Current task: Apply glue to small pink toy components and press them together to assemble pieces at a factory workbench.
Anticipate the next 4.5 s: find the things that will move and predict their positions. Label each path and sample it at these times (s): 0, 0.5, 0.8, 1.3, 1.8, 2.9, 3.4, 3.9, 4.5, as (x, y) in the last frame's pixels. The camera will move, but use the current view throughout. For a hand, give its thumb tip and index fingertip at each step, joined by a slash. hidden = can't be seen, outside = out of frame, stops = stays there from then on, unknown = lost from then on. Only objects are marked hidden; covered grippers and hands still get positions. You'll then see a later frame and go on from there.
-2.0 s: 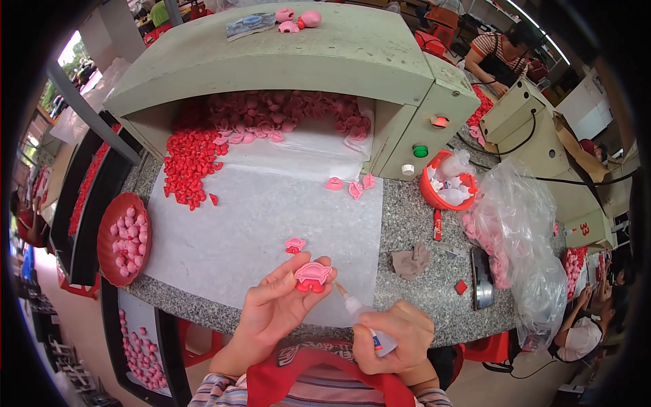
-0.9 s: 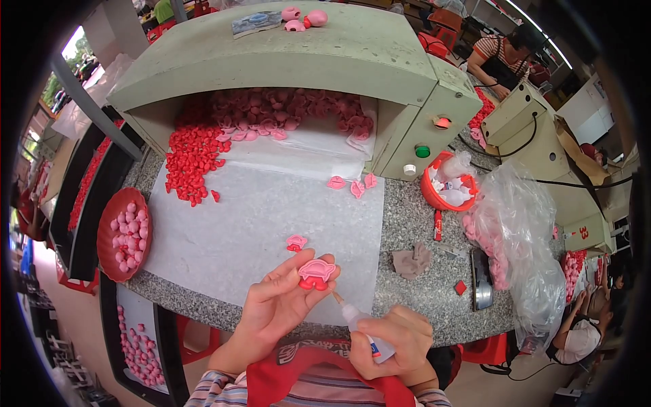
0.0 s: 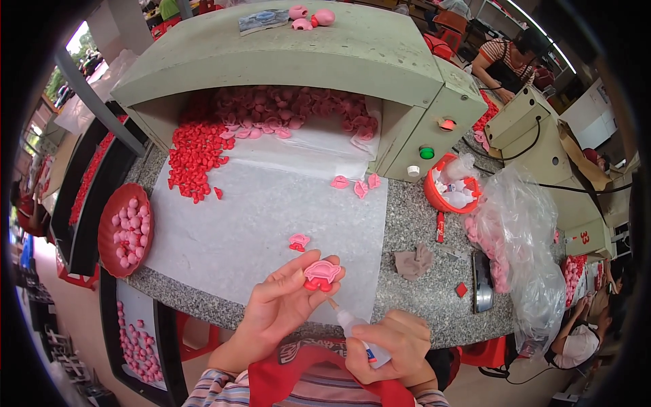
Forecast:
white glue bottle: (363, 337) (362, 337) (365, 339) (360, 337) (360, 338) (431, 223) stops
pink toy body with red feet: (321, 275) (323, 276) (324, 277) (325, 278) (326, 280) (316, 272) (310, 270) (325, 274) (337, 286)
pink toy half shell: (361, 188) (361, 188) (361, 188) (361, 188) (361, 188) (361, 188) (355, 246) (343, 271) (319, 290)
right hand: (352, 335)/(358, 324) (355, 332)/(358, 326) (351, 336)/(360, 325) (353, 333)/(356, 325) (352, 333)/(356, 323) (367, 210)/(373, 197) (367, 246)/(372, 239) (362, 276)/(368, 258) (348, 301)/(353, 283)

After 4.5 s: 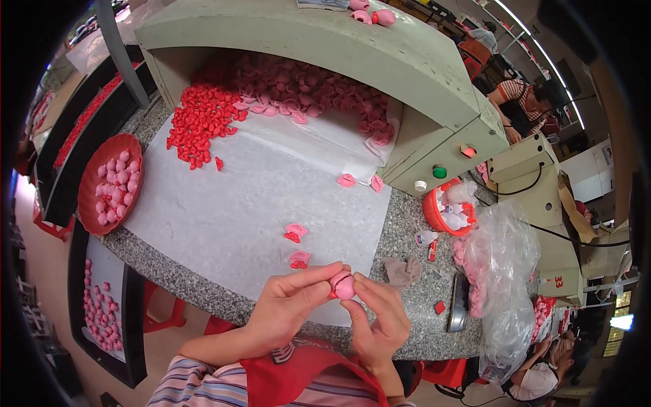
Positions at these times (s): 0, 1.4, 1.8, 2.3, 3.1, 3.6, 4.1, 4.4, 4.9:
pink toy body with red feet: (338, 283) (345, 303) (343, 303) (340, 305) (333, 303) (334, 300) (338, 302) (333, 297) (325, 289)
pink toy half shell: (346, 288) (347, 311) (350, 310) (352, 313) (367, 312) (369, 308) (374, 311) (368, 303) (359, 296)
left hand: (324, 285)/(340, 264) (339, 318)/(352, 292) (338, 320)/(349, 293) (335, 318)/(349, 297) (323, 313)/(338, 291) (321, 309)/(337, 287) (329, 315)/(340, 291) (327, 307)/(331, 280) (302, 286)/(311, 273)
right hand: (345, 300)/(356, 283) (350, 309)/(356, 312) (347, 310)/(353, 312) (342, 313)/(349, 314) (331, 319)/(351, 297) (334, 315)/(355, 295) (337, 316)/(357, 296) (336, 314)/(356, 293) (329, 306)/(349, 290)

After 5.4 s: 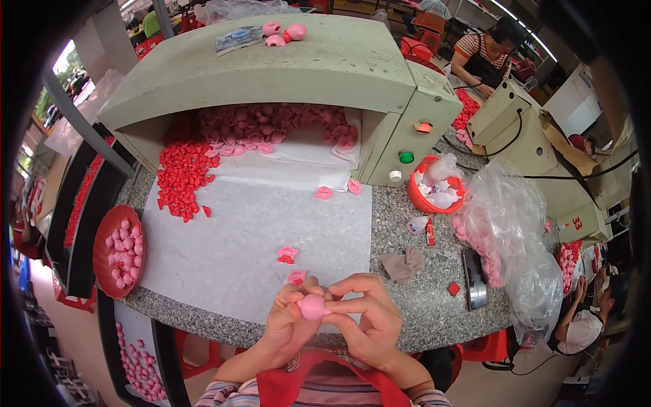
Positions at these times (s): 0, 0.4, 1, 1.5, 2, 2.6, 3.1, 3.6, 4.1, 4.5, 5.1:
pink toy body with red feet: (309, 305) (312, 308) (318, 313) (321, 297) (329, 281) (341, 309) (345, 313) (336, 311) (320, 305) (316, 318) (319, 315)
pink toy half shell: (313, 307) (316, 310) (321, 315) (324, 298) (333, 280) (336, 304) (337, 311) (328, 309) (316, 300) (318, 311) (321, 307)
left hand: (290, 309)/(295, 296) (296, 316)/(295, 303) (303, 323)/(303, 315) (307, 301)/(305, 289) (319, 286)/(323, 271) (331, 322)/(350, 295) (345, 325)/(349, 300) (337, 324)/(339, 300) (322, 313)/(324, 292) (311, 331)/(324, 302) (308, 323)/(330, 297)
right hand: (324, 315)/(331, 305) (325, 316)/(334, 308) (330, 319)/(342, 314) (322, 311)/(340, 297) (333, 291)/(345, 282) (354, 290)/(330, 286) (310, 348)/(326, 258) (298, 330)/(314, 278) (290, 313)/(312, 268) (327, 321)/(307, 279) (327, 319)/(305, 282)

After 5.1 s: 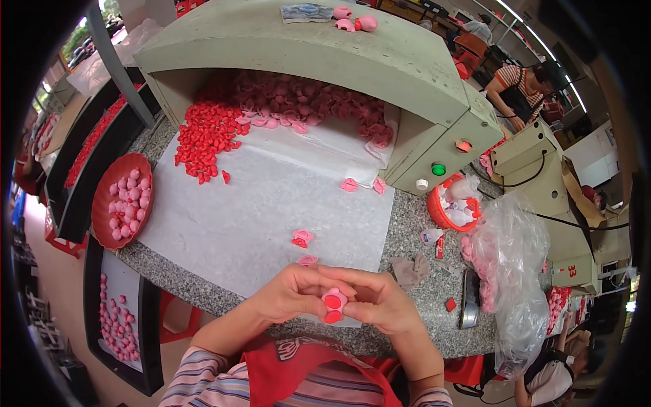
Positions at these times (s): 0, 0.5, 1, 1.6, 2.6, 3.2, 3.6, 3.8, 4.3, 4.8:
pink toy body with red feet: (334, 304) (333, 306) (335, 312) (330, 311) (330, 299) (333, 303) (331, 298) (332, 299) (327, 268) (330, 271)
pink toy half shell: (337, 297) (335, 298) (329, 308) (324, 305) hidden hidden hidden hidden (322, 268) (326, 273)
left hand: (324, 311)/(347, 288) (326, 318)/(345, 291) (335, 332)/(344, 304) (331, 320)/(335, 304) (334, 312)/(336, 279) (338, 315)/(341, 291) (337, 307)/(338, 286) (336, 305)/(338, 287) (322, 273)/(323, 256) (319, 277)/(326, 257)
right hand: (341, 310)/(324, 269) (339, 311)/(323, 276) (298, 332)/(331, 254) (299, 308)/(319, 273) (298, 328)/(338, 248) (301, 329)/(337, 246) (300, 319)/(317, 258) (304, 318)/(318, 260) (333, 282)/(339, 255) (327, 278)/(335, 254)

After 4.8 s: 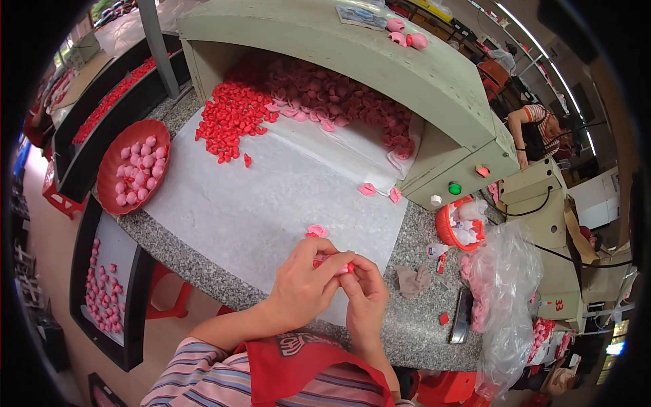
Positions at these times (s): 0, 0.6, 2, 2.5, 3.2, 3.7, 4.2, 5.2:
pink toy body with red feet: (346, 269) (340, 279) hidden (328, 254) (340, 278) (339, 283) (291, 234) hidden
pink toy half shell: (342, 270) (343, 281) hidden (327, 245) (344, 273) (341, 274) (287, 230) hidden
gray wiping cloth: (413, 281) (413, 281) (334, 249) (359, 250) (420, 263) stops
pink toy body with red feet: (316, 232) (316, 232) (316, 232) (316, 232) (316, 232) (316, 232) (316, 232) (331, 245)
left hand: (334, 273)/(347, 254) (336, 285)/(343, 267) (327, 258)/(337, 253) (313, 250)/(332, 234) (327, 273)/(342, 259) (326, 278)/(340, 266) (275, 231)/(279, 219) (328, 231)/(335, 231)
right hand: (342, 275)/(352, 253) (344, 287)/(350, 274) (339, 266)/(340, 250) (368, 263)/(373, 254) (346, 285)/(343, 246) (343, 289)/(333, 256) (340, 265)/(343, 241) (434, 259)/(449, 257)

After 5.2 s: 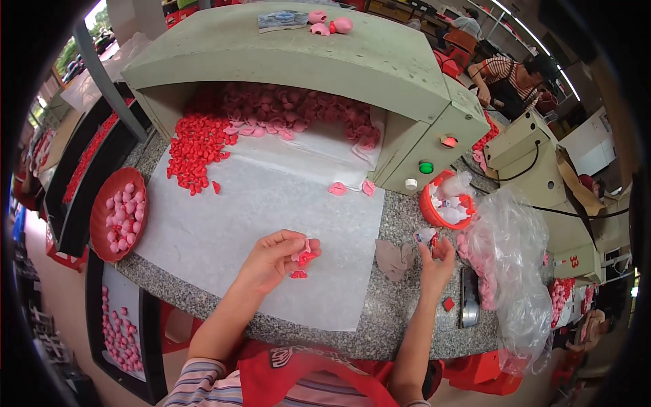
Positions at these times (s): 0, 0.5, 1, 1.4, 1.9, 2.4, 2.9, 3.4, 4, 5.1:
white glue bottle: (425, 236) (402, 268) (367, 331) (353, 340) (350, 341) (346, 339) (347, 338) (347, 337) (347, 339) (356, 335)
pink toy body with red feet: (305, 253) (330, 275) (323, 275) (325, 278) (322, 280) (322, 282) stops
left hand: (299, 240)/(307, 239) (308, 267)/(330, 256) (299, 271)/(324, 254) (300, 273)/(323, 256) stops
right hand: (426, 245)/(442, 239) (397, 271)/(406, 259) (356, 331)/(382, 312) (345, 337)/(360, 322) (343, 335)/(355, 321) (341, 333)/(353, 318) (341, 331)/(352, 319) (342, 329)/(352, 317) (342, 330)/(352, 319) (350, 327)/(359, 316)

